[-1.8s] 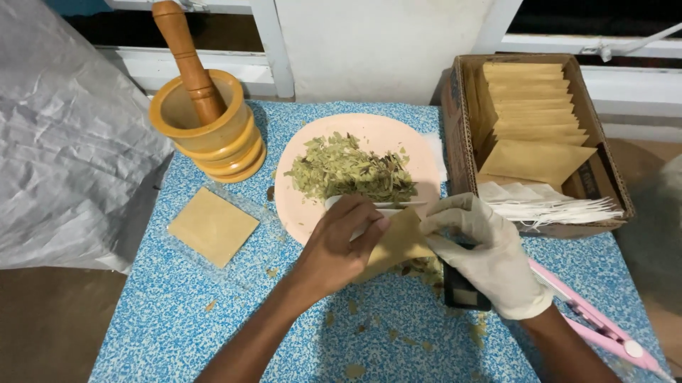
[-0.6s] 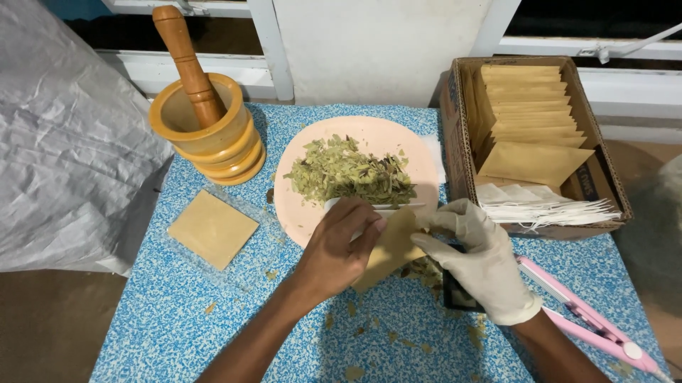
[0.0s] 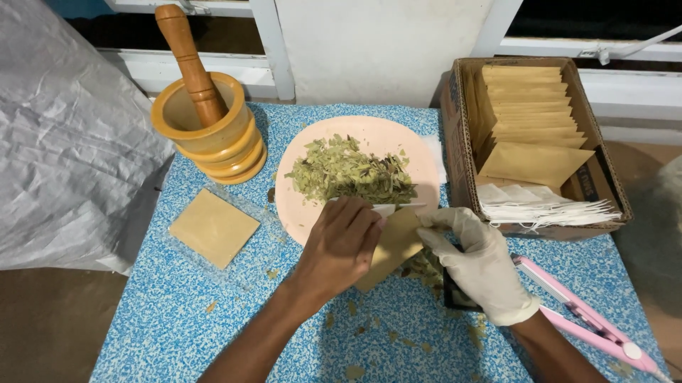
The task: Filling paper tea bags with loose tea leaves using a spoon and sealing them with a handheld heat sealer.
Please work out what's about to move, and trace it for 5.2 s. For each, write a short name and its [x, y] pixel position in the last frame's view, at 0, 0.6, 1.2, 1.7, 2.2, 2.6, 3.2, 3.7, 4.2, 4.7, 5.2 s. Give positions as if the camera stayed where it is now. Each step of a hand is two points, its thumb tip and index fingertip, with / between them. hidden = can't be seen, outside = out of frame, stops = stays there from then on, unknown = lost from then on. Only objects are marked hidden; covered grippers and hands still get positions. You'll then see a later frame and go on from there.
brown kraft paper pouch: [391, 247] [401, 227] [413, 216] [419, 207] [418, 211] [417, 207] [417, 212] [410, 216] [409, 217] [407, 216] [388, 231]
filled white tea bag: hidden [372, 200] [366, 194] hidden hidden hidden [340, 210] [356, 187] [358, 187] [359, 188] [350, 170]
left hand: [378, 222]/[377, 228] [383, 220]/[368, 217] [369, 209]/[363, 210] [370, 212]/[363, 213] [368, 209]/[362, 209] [368, 208]/[362, 209] [366, 210]/[367, 204] [353, 194]/[358, 197] [353, 194]/[357, 196] [351, 194]/[356, 198] [362, 205]/[359, 187]
right hand: [417, 239]/[421, 223] [435, 220]/[438, 211] [449, 219]/[462, 217] [443, 210]/[455, 212] [440, 215]/[452, 217] [445, 216]/[453, 207] [453, 217]/[455, 209] [442, 225]/[446, 209] [449, 238]/[450, 219] [429, 240]/[428, 213] [417, 259]/[402, 232]

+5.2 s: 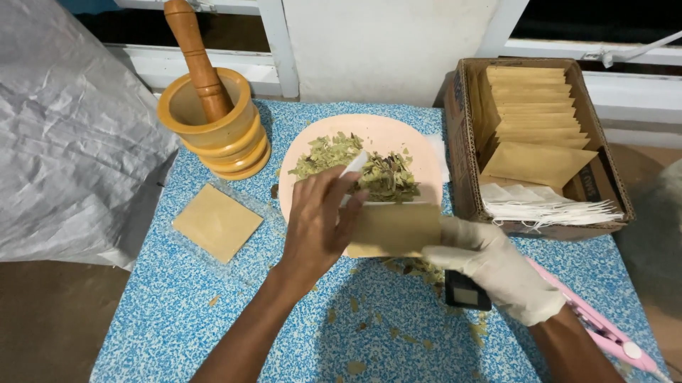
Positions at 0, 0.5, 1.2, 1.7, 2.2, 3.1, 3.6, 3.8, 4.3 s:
brown kraft paper pouch: [391, 229] [396, 245] [385, 237] [386, 241] [386, 241] [390, 241] [383, 224] stops
filled white tea bag: [354, 167] [405, 201] [395, 199] [398, 205] [396, 207] [434, 212] [452, 198] [441, 205] [434, 220]
left hand: [365, 202]/[363, 184] [417, 293]/[400, 211] [409, 271]/[390, 207] [410, 272]/[392, 209] [408, 269]/[390, 211] [417, 266]/[396, 208] [411, 252]/[381, 193] [415, 253]/[382, 196] [416, 257]/[384, 193]
right hand: [420, 256]/[405, 230] [417, 305]/[383, 244] [427, 266]/[401, 228] [425, 279]/[402, 242] [432, 258]/[414, 240] [433, 230]/[439, 191] [452, 218]/[465, 191] [440, 223]/[448, 196] [426, 235]/[420, 205]

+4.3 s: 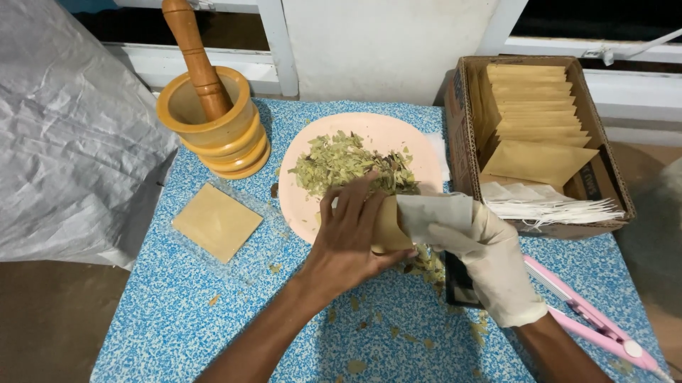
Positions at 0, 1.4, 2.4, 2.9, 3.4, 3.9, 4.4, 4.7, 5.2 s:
brown kraft paper pouch: [387, 226] [390, 230] [396, 251] [400, 257] [402, 261] [405, 260] [406, 264] [411, 256] [412, 258]
filled white tea bag: [435, 218] [430, 224] [433, 245] hidden hidden hidden hidden hidden hidden
left hand: [416, 255]/[384, 191] [411, 261]/[391, 199] [419, 294]/[411, 212] [421, 302]/[420, 224] [422, 305]/[421, 228] [424, 303]/[425, 225] [430, 308]/[432, 228] [429, 313]/[422, 219] [425, 304]/[423, 222]
right hand: [427, 233]/[421, 203] [430, 240]/[435, 214] [452, 256]/[426, 245] [450, 271]/[434, 235] [464, 257]/[409, 260] [455, 253]/[425, 274] [446, 262]/[438, 280] [439, 269]/[439, 229] [459, 264]/[460, 274]

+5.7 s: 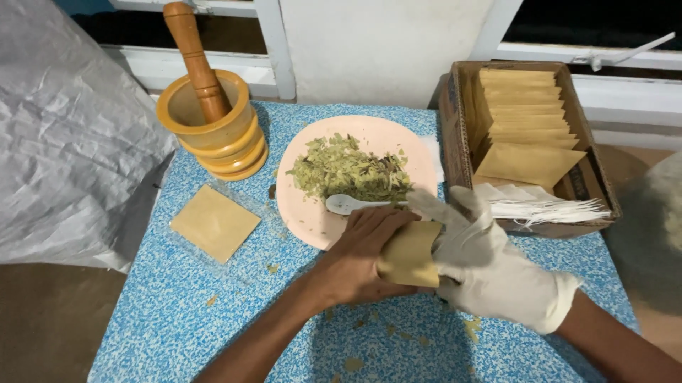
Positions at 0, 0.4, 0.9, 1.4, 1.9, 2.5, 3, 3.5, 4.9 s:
brown kraft paper pouch: [407, 254] [401, 242] [400, 241] [407, 250] [395, 229] [391, 226] [401, 235] [400, 230] [384, 258]
left hand: [420, 298]/[413, 217] [412, 289]/[403, 202] [417, 284]/[404, 203] [415, 290]/[409, 215] [412, 275]/[395, 196] [408, 265]/[389, 194] [418, 287]/[401, 197] [365, 196]/[362, 214] [389, 240]/[377, 241]
right hand: [449, 251]/[466, 270] [464, 233]/[447, 220] [442, 248]/[447, 237] [450, 274]/[439, 282] [464, 247]/[434, 227] [398, 246]/[404, 201] [393, 245]/[399, 228] [419, 213]/[416, 213] [408, 256]/[410, 243]

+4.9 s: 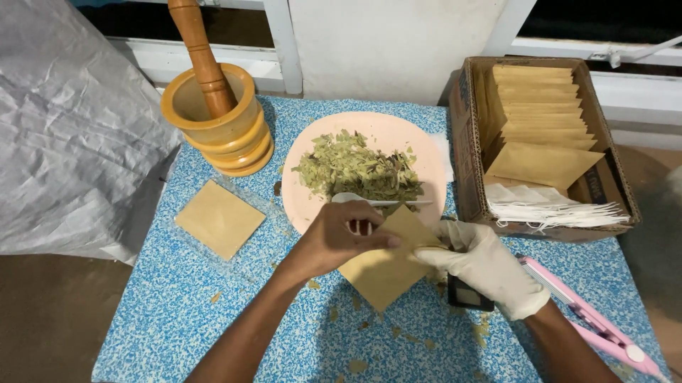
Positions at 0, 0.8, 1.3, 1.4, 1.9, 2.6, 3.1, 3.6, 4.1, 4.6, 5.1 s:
brown kraft paper pouch: [391, 259] [396, 265] [396, 266] [395, 266] [392, 259] [386, 259] [387, 253] [405, 222] [404, 223] [395, 229] [394, 240]
left hand: [397, 241]/[385, 242] [402, 235]/[377, 254] [406, 241]/[375, 254] [403, 238]/[374, 253] [398, 222]/[377, 249] [398, 227]/[369, 249] [386, 213]/[387, 216] [419, 268]/[396, 188] [415, 266]/[400, 190] [403, 232]/[391, 193] [383, 216]/[385, 216]
right hand: [416, 257]/[418, 244] [411, 258]/[419, 240] [403, 254]/[412, 236] [405, 253]/[415, 237] [420, 248]/[423, 236] [410, 251]/[412, 237] [411, 248]/[415, 233] [412, 233]/[415, 222] [411, 232]/[413, 219] [410, 237]/[413, 226] [420, 247]/[420, 232]

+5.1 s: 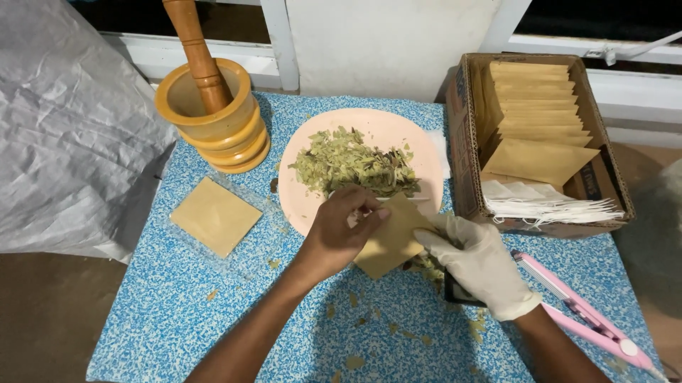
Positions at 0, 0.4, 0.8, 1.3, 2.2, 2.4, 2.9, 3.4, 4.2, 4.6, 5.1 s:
pink handheld heat sealer: [587, 318] [573, 312] [563, 308] [564, 309] [450, 237] [452, 235] [457, 239] stops
left hand: [381, 212]/[382, 213] [387, 214]/[385, 216] [386, 213]/[385, 211] [387, 214]/[387, 211] [388, 216]/[392, 207] [389, 216]/[392, 207] [394, 222]/[396, 211] [397, 225]/[399, 211] stops
right hand: [417, 244]/[417, 229] [501, 271]/[500, 241] [529, 323]/[553, 257] [533, 301]/[547, 273] [419, 240]/[428, 200] [421, 240]/[431, 205] [430, 234]/[430, 220] [431, 237]/[435, 220] stops

